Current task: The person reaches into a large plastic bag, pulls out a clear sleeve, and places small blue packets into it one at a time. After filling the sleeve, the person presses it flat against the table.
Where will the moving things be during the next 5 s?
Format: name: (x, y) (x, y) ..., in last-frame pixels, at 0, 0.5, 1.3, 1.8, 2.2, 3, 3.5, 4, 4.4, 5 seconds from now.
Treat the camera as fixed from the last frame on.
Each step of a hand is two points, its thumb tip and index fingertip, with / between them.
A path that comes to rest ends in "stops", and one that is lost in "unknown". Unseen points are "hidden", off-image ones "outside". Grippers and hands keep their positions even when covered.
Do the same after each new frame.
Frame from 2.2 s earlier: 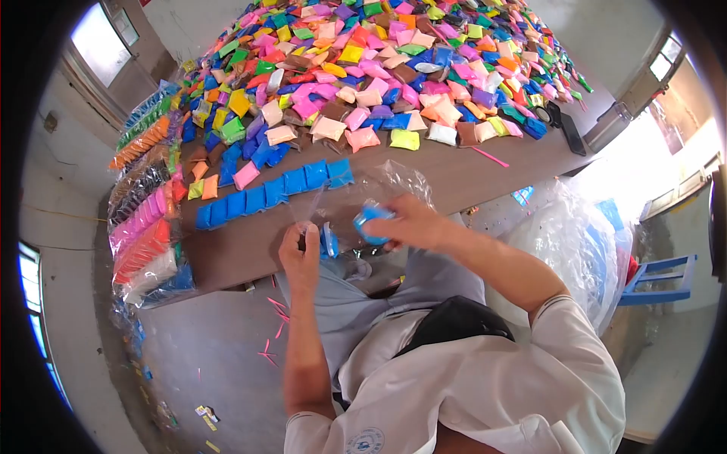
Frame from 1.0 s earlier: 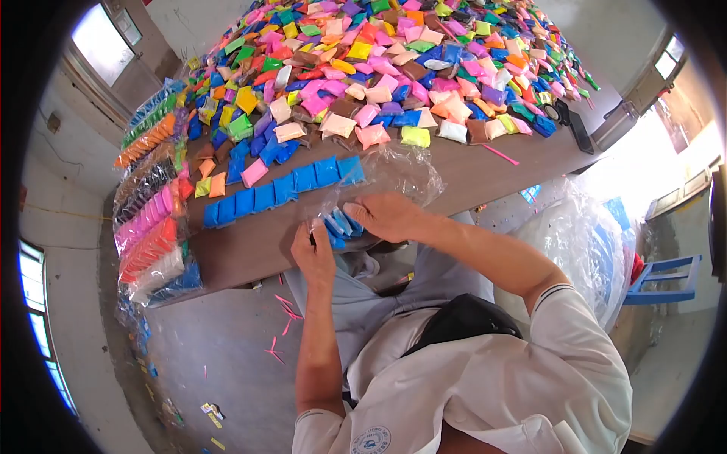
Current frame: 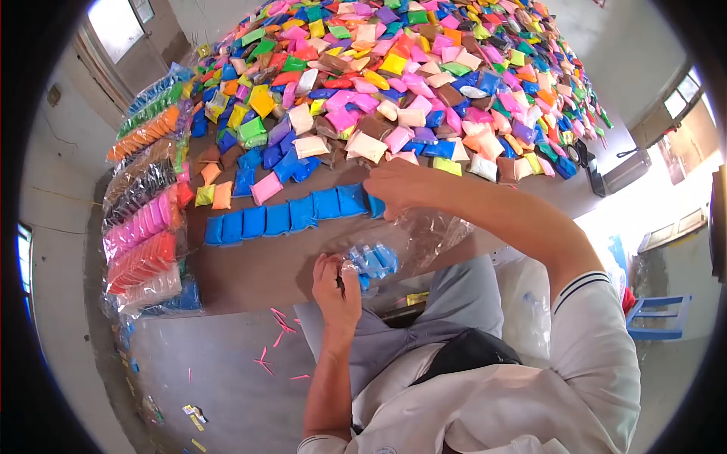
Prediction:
pair of blue packets: (362, 201) (333, 203) (409, 238) (402, 250) (402, 248) (405, 251) (402, 251) (400, 251) (403, 251) hidden
pair of blue packets: (314, 209) (314, 209) (314, 209) (314, 209) (314, 209) (314, 209) (311, 208) (296, 216) (308, 195) (424, 226)
right hand: (394, 215)/(383, 192) (356, 216)/(351, 191) (410, 248)/(423, 251) (399, 235)/(415, 232) (401, 239)/(416, 236) (338, 193)/(341, 180) (338, 212)/(338, 193) (306, 229)/(294, 201) (326, 209)/(310, 187) (431, 242)/(422, 227)

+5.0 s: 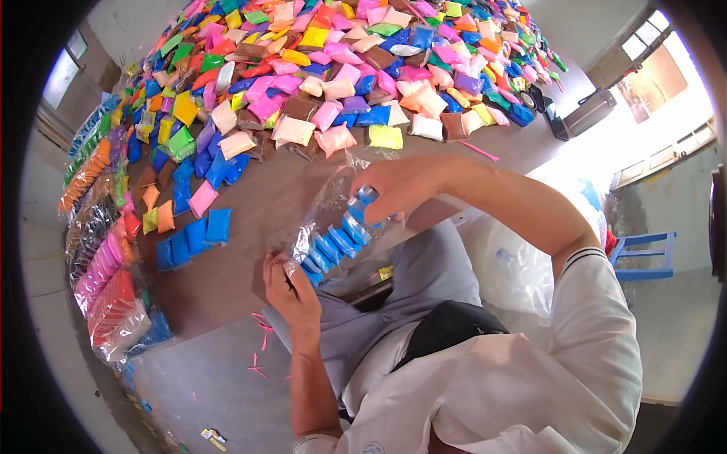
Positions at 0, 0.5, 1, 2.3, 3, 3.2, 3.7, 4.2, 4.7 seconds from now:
clear plastic sleeve: (338, 222) (341, 222) (340, 224) (333, 244) (329, 247) (325, 248) (323, 257) (340, 233) (345, 218)
pair of blue packets: (363, 205) (375, 211) (374, 217) hidden hidden hidden hidden hidden hidden
pair of blue packets: (208, 230) (208, 230) (208, 230) (209, 234) (203, 235) (198, 238) (197, 244) (207, 225) (390, 181)
right hand: (373, 223)/(363, 207) (371, 213)/(378, 203) (364, 208)/(388, 209) (211, 242)/(214, 217) (213, 249)/(212, 226) (202, 253)/(197, 227) (203, 251)/(183, 234) (219, 248)/(209, 231) (396, 198)/(387, 187)

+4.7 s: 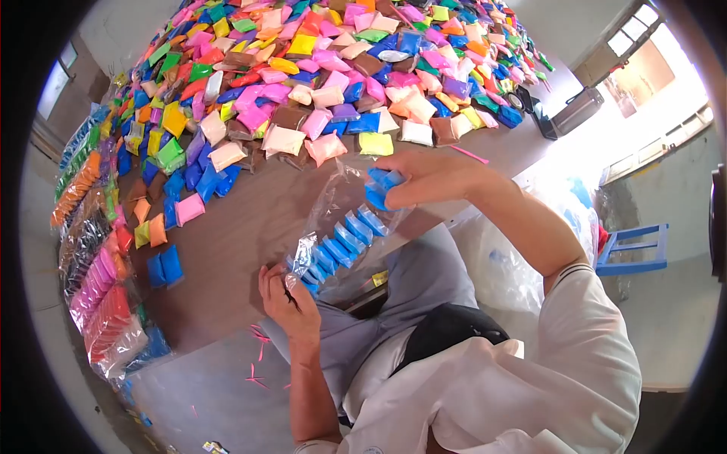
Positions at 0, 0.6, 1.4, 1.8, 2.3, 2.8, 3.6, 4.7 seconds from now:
clear plastic sleeve: (338, 227) (341, 227) (338, 231) (341, 229) (346, 228) (345, 230) (354, 219) (349, 224)
pair of blue packets: (383, 188) (385, 197) (377, 207) (389, 214) (394, 210) (387, 209) (371, 223) hidden
blue packet: (171, 266) (171, 266) (171, 266) (171, 266) (171, 266) (171, 266) (160, 273) (395, 183)
right hand: (390, 206)/(380, 195) (381, 204)/(409, 203) (373, 208)/(358, 198) (382, 206)/(374, 204) (394, 207)/(384, 194) (366, 160)/(356, 160) (178, 282)/(174, 279) (411, 184)/(414, 174)

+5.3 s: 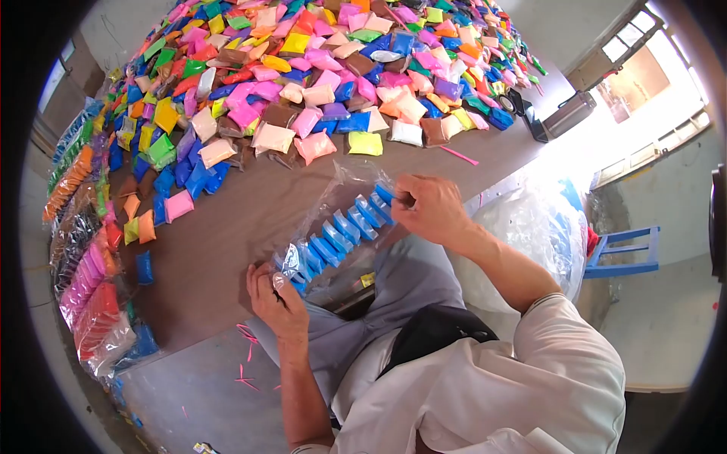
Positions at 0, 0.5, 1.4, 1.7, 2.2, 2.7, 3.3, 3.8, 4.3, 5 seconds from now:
clear plastic sleeve: (336, 227) (335, 226) (321, 233) (333, 233) (330, 225) (322, 233) (319, 244) (323, 248) stops
blue packet: (387, 197) (386, 196) (372, 204) (381, 201) (383, 193) hidden hidden hidden hidden hidden
blue packet: (144, 268) (144, 268) hidden hidden (332, 263) (328, 219) (318, 222) hidden hidden hidden
right hand: (399, 203)/(406, 195) (396, 166)/(400, 163) (144, 285)/(142, 280) (157, 294)/(157, 293) (341, 268)/(332, 254) (334, 210)/(334, 202) (318, 232)/(320, 221) (334, 237)/(330, 227) (339, 242)/(332, 227) (350, 288)/(309, 244)

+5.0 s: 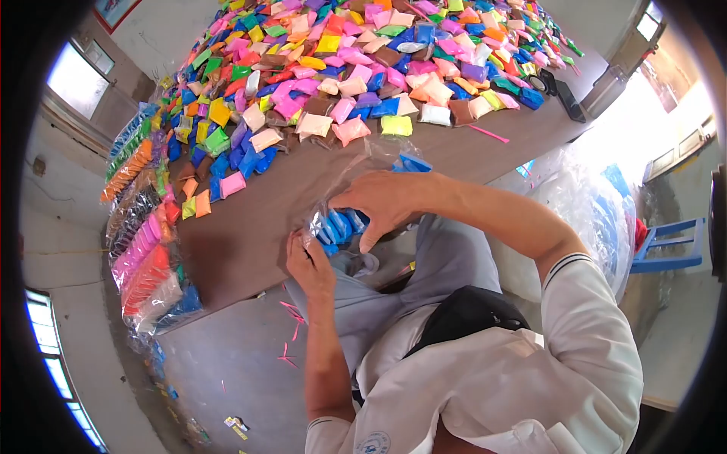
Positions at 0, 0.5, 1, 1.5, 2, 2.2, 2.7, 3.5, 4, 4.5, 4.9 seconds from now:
left hand: (308, 238)/(309, 234) (293, 220)/(306, 226) (294, 218)/(307, 227) (291, 209)/(307, 217) (291, 214)/(306, 218) (293, 214)/(307, 221) stops
right hand: (372, 248)/(338, 208) (349, 247)/(314, 219) (348, 255)/(322, 232) (350, 255)/(319, 230) (396, 217)/(366, 184) (402, 226)/(364, 196) (394, 234)/(362, 204) (377, 220)/(352, 184) (420, 212)/(379, 170) (423, 206)/(394, 180) (432, 203)/(397, 174)

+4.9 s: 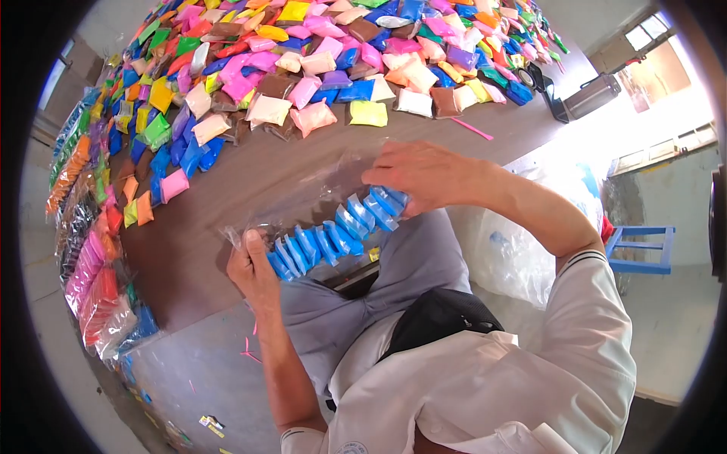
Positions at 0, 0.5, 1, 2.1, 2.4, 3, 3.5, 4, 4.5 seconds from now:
clear plastic sleeve: (327, 218) (325, 222) (322, 224) (324, 222) (320, 224) (318, 213) (319, 204) (324, 200) (316, 202)
left hand: (250, 233)/(262, 233) (250, 232)/(262, 234) (250, 232)/(263, 234) (250, 233)/(263, 233) (250, 235)/(262, 236) (244, 217)/(255, 228) (235, 216)/(244, 227) (251, 211)/(251, 218) (235, 215)/(242, 214)
right hand: (411, 215)/(371, 180) (402, 248)/(347, 196) (349, 268)/(303, 232) (398, 242)/(357, 190) (389, 235)/(349, 190) (356, 227)/(330, 202) (344, 209)/(334, 200) (342, 207)/(336, 199) (294, 196)/(280, 177)

